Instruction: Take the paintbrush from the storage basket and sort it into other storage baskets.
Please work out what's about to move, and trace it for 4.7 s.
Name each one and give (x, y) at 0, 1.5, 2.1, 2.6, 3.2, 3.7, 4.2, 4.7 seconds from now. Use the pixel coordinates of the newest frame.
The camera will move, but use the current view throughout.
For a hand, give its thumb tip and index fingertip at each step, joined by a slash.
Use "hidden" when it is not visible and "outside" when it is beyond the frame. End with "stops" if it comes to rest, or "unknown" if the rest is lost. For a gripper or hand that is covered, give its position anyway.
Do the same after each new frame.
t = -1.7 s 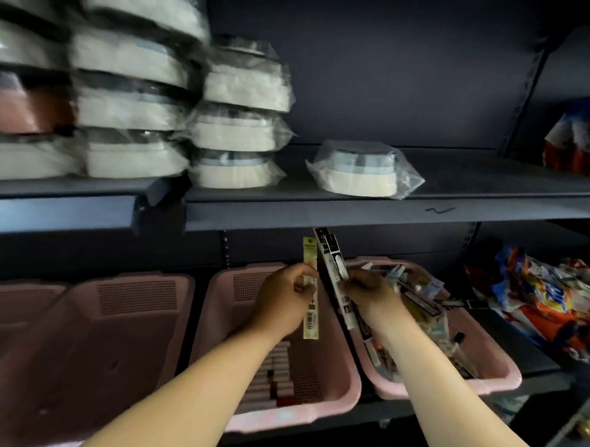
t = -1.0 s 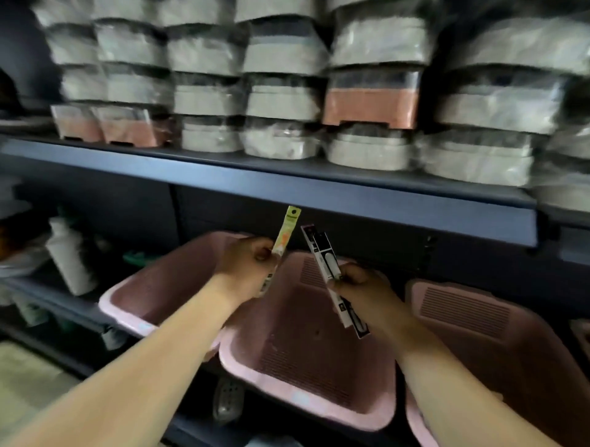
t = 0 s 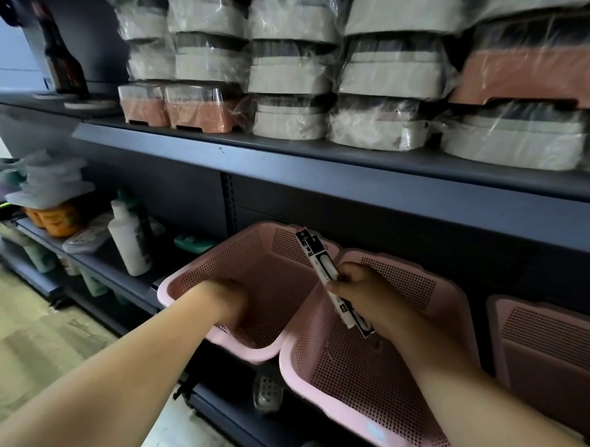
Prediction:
white slim packet with black top: (327, 281) (318, 275) (310, 277) (301, 272) (264, 309) (258, 336) (252, 336) (252, 336)
black slim packet with white window: (340, 284) (332, 276) (322, 279) (314, 273) (328, 273) (331, 275) (313, 266) (259, 323)
left hand: (243, 335)/(232, 324) (232, 321)/(229, 321) (308, 257)/(310, 256) (304, 254)/(308, 250) (242, 309)/(252, 309) (246, 322)/(244, 316) (315, 254)/(317, 259) (255, 308)/(255, 311)
right hand: (326, 281)/(321, 279) (320, 272)/(314, 268) (310, 275)/(305, 280) (307, 279)/(310, 286) (321, 277)/(324, 285) (324, 279)/(325, 288) (312, 280)/(313, 287) (337, 282)/(334, 289)

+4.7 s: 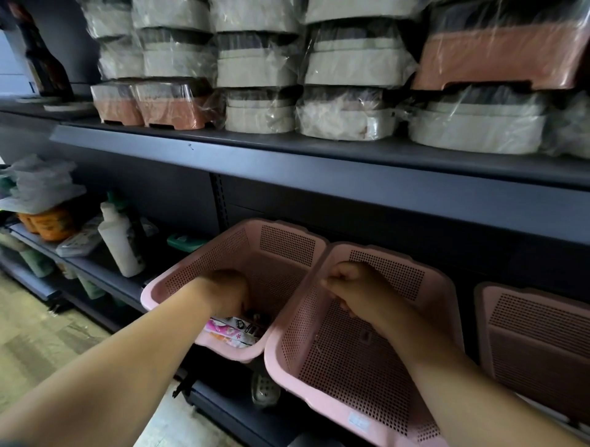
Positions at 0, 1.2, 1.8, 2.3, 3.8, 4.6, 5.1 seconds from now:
black slim packet with white window: (249, 320) hidden hidden hidden hidden hidden (237, 320)
pale blue slim packet with red label: hidden hidden outside outside outside (510, 308) (261, 268)
black-and-white printed slim packet: hidden hidden hidden hidden hidden outside (369, 292)
translucent grey slim packet: hidden hidden hidden hidden hidden (576, 300) (346, 262)
lavender-white slim packet: hidden hidden hidden outside hidden (589, 368) (357, 303)
left hand: (244, 305)/(245, 308) outside outside outside outside (484, 322)/(477, 331) (243, 267)/(246, 271)
right hand: (322, 276)/(318, 282) outside outside outside unknown

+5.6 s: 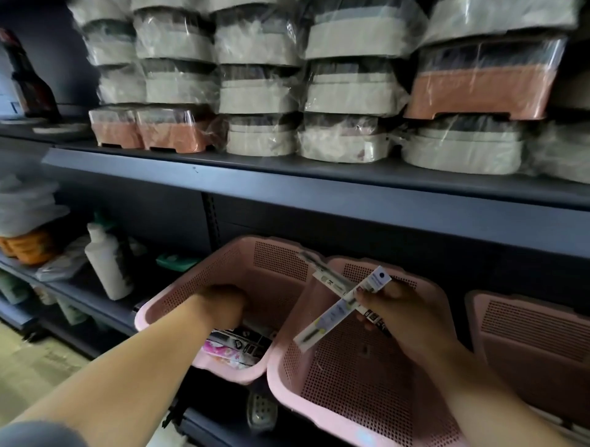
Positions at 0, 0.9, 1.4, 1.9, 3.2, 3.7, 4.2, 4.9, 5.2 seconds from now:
black-and-white printed slim packet: (352, 300) (249, 274) hidden hidden hidden hidden hidden hidden hidden
translucent grey slim packet: (332, 275) (336, 287) (334, 287) (320, 290) hidden hidden (262, 293) hidden hidden
lavender-white slim packet: (342, 309) (331, 307) (331, 307) (325, 305) (332, 306) (333, 290) (275, 258) hidden hidden
left hand: (238, 313)/(244, 309) (239, 261)/(238, 266) unknown
right hand: (355, 290)/(353, 300) (347, 292)/(345, 298) (346, 291)/(343, 296) (342, 287)/(338, 293) (346, 288)/(341, 299) (347, 277)/(345, 281) (371, 275)/(366, 278) (411, 289)/(405, 294) (528, 329)/(521, 331)

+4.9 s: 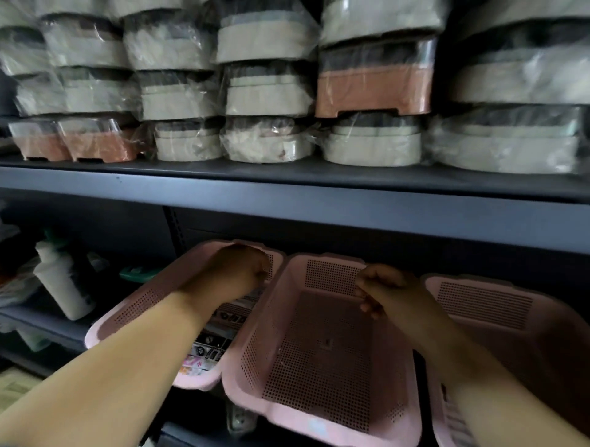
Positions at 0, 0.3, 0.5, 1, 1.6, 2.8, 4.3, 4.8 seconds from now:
black slim packet with white label: hidden hidden hidden hidden hidden (560, 294) (287, 252) (233, 259)
white slim packet with black graphics: hidden hidden hidden hidden hidden outside (317, 316) (327, 321)
left hand: (264, 272)/(269, 276) (405, 296)/(409, 293) (544, 344)/(540, 330) outside outside (473, 287)/(484, 294) (286, 262)/(291, 264) (224, 269)/(230, 268)
right hand: (359, 279)/(353, 284) (461, 306)/(454, 308) outside outside outside outside (318, 276)/(320, 274) (326, 280)/(325, 281)

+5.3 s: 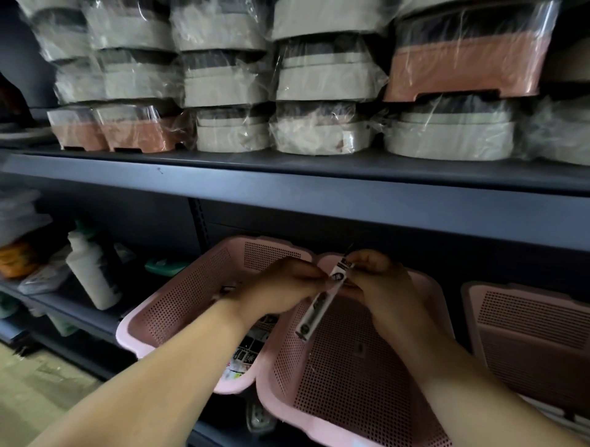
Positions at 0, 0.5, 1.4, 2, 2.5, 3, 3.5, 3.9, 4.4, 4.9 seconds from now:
white slim packet with black graphics: (324, 295) (253, 294) hidden hidden hidden hidden hidden hidden hidden hidden
left hand: (328, 283)/(328, 289) (237, 289)/(256, 282) (548, 339)/(542, 307) outside outside outside outside outside outside outside
right hand: (342, 273)/(343, 262) (361, 279)/(358, 272) (588, 345)/(582, 329) outside outside outside outside outside outside outside

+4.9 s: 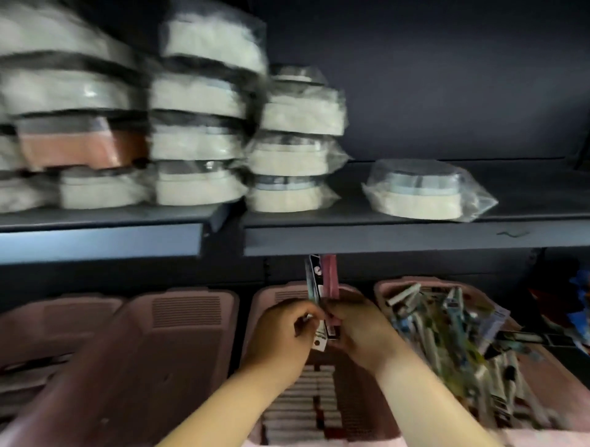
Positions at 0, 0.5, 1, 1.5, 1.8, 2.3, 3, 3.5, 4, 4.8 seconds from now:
light blue slim packet: (312, 288) (161, 350) (18, 327) hidden hidden hidden hidden hidden hidden hidden
plain white slim packet: (320, 318) (166, 342) (127, 332) (115, 335) (92, 339) outside hidden hidden hidden hidden
black slim packet with round logo: (321, 290) (156, 320) (124, 315) (112, 318) (101, 321) (111, 320) (85, 329) (18, 376) hidden hidden
pink slim packet: (332, 284) (162, 302) (132, 300) (121, 302) (109, 301) (121, 302) (95, 302) (124, 299) (71, 306) hidden
left hand: (317, 319)/(329, 323) (156, 323)/(158, 326) (25, 336)/(34, 340) (85, 324)/(92, 327) (90, 323)/(96, 319) outside (93, 321)/(91, 324) (4, 389)/(15, 388) (70, 309)/(78, 305) (82, 341)/(80, 348)
right hand: (322, 305)/(312, 301) (164, 339)/(155, 330) (131, 328)/(122, 323) (116, 335)/(110, 329) (112, 336)/(102, 331) (122, 335)/(111, 334) (96, 341)/(84, 343) (132, 325)/(118, 334) (90, 345)/(79, 354) (165, 323)/(158, 327)

